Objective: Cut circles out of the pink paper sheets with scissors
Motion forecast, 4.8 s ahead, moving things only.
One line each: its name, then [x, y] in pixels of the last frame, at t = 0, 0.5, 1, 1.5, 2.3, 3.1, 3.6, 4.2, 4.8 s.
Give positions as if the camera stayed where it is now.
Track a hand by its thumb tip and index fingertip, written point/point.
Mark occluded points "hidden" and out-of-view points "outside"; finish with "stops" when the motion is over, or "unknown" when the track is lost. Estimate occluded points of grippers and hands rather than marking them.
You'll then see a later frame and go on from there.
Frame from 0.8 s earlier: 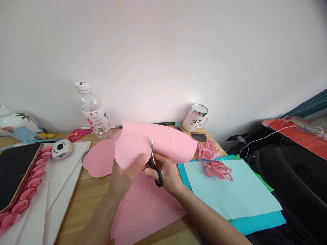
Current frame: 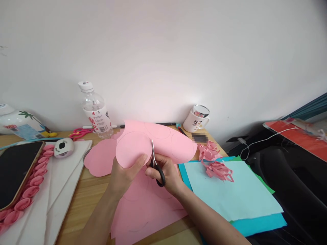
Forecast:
left hand: [145, 156]/[136, 142] [143, 155]/[137, 145] [143, 154]/[140, 151] [143, 152]/[135, 141] [145, 155]/[138, 143] [143, 155]/[140, 147] [143, 154]/[137, 143] [146, 156]/[140, 145] [147, 155]/[140, 144]

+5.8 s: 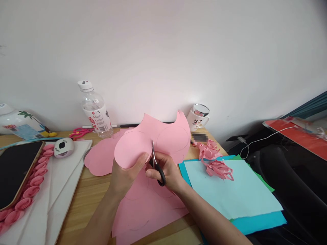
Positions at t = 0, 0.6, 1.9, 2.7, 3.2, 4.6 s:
pink paper sheet with cutouts: [162, 137] [163, 138] [164, 138] [167, 144] [167, 144] [165, 146]

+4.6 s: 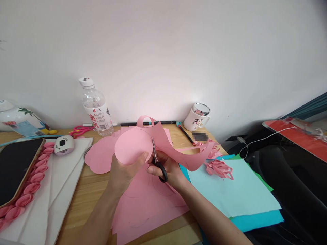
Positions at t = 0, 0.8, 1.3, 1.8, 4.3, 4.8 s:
pink paper sheet with cutouts: [166, 144] [162, 146] [165, 148] [165, 147] [170, 155] [169, 155]
left hand: [145, 154]/[138, 141] [147, 153]/[141, 154] [150, 154]/[143, 146] [150, 154]/[144, 148] [151, 154]/[145, 155] [149, 156]/[144, 151]
right hand: [146, 172]/[152, 166] [142, 172]/[148, 168] [144, 172]/[148, 158] [144, 170]/[148, 161] unknown

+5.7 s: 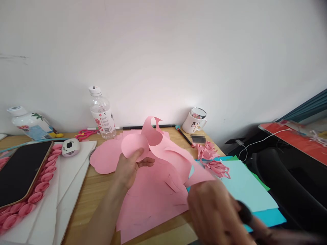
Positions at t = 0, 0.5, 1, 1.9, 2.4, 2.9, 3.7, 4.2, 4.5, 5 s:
black-handled scissors: [241, 210] [176, 152] [168, 179] [159, 161] [160, 164] stops
pink paper sheet with cutouts: [169, 152] [164, 161] [154, 141] stops
pink paper circle: [134, 146] [135, 145] [131, 150] [137, 152] [138, 158] stops
left hand: [147, 148]/[146, 149] [147, 147]/[149, 150] [143, 153]/[144, 149] [148, 154]/[145, 148] [148, 159]/[141, 155] [150, 160]/[142, 154] [150, 159]/[140, 153] [149, 162]/[141, 155] [152, 163]/[144, 155] [151, 163]/[144, 155]
right hand: [264, 238]/outside [176, 150]/[166, 149] [167, 181]/[160, 186] [153, 166]/[152, 172] [157, 171]/[155, 169] [156, 174]/[154, 171] [153, 176]/[157, 171] [151, 175]/[155, 174] [155, 179]/[155, 171] [155, 185]/[154, 171]

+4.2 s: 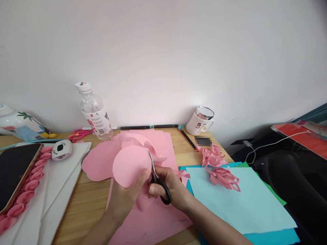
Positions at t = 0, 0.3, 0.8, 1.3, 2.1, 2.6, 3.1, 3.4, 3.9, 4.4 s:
left hand: [146, 172]/[138, 162] [148, 175]/[141, 162] [148, 175]/[141, 162] [147, 174]/[140, 160] [146, 172]/[140, 159] [144, 170]/[137, 157] [148, 172]/[142, 158] [149, 172]/[141, 158] stops
right hand: [146, 194]/[152, 188] [150, 201]/[153, 183] [150, 209]/[151, 184] [148, 205]/[151, 185] [146, 200]/[153, 187] [145, 198]/[152, 188] [148, 199]/[157, 189] [148, 198]/[155, 189] [147, 199]/[154, 188] [144, 195]/[154, 192]

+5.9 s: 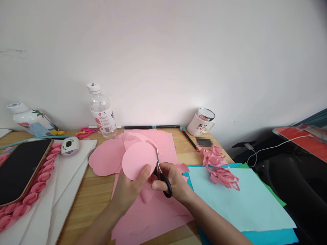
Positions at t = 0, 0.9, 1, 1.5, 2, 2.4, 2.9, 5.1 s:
pink paper circle: [139, 161] [139, 160] [139, 160] [139, 161] [138, 160] [139, 160] [138, 160] [73, 174]
left hand: [149, 164]/[150, 160] [149, 164]/[147, 158] [149, 164]/[146, 155] [149, 163]/[145, 153] [147, 163]/[142, 152] [149, 165]/[143, 154] [149, 165]/[144, 155] [121, 147]/[129, 149]

